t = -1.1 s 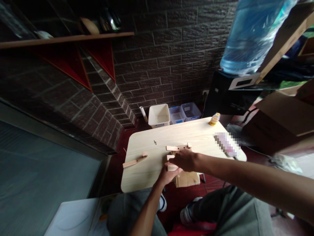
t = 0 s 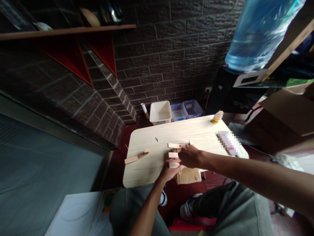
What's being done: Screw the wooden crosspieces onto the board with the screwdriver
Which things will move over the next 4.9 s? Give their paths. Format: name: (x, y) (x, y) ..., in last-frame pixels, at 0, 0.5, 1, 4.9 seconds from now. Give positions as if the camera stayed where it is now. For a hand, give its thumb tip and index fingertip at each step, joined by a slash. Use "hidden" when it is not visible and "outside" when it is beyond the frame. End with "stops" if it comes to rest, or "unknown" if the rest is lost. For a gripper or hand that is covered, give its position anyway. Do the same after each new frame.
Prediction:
right hand: (181, 162)/(183, 157) (180, 160)/(181, 156) (182, 160)/(177, 157) (178, 158)/(174, 156)

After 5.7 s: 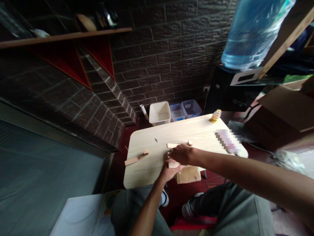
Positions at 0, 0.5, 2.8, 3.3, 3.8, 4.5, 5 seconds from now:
right hand: (178, 158)/(173, 157) (177, 161)/(176, 155) (178, 160)/(177, 156) (182, 159)/(179, 156) (179, 160)/(176, 158) (180, 162)/(174, 157) (176, 160)/(174, 158)

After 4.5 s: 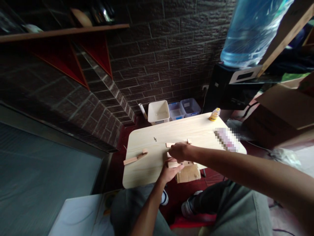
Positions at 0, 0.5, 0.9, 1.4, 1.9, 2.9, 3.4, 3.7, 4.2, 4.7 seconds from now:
right hand: (180, 161)/(174, 156) (176, 159)/(174, 158) (188, 158)/(185, 155) (188, 159)/(189, 158) (181, 159)/(182, 157) (178, 160)/(181, 155) (182, 161)/(176, 158) (179, 160)/(177, 158) (178, 161)/(176, 158) (175, 158)/(175, 152)

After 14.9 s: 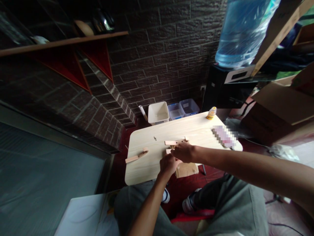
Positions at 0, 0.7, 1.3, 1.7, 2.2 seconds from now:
right hand: (180, 157)/(175, 154) (179, 155)/(175, 153) (181, 158)/(174, 154) (182, 155)/(182, 155) (179, 153)/(174, 152)

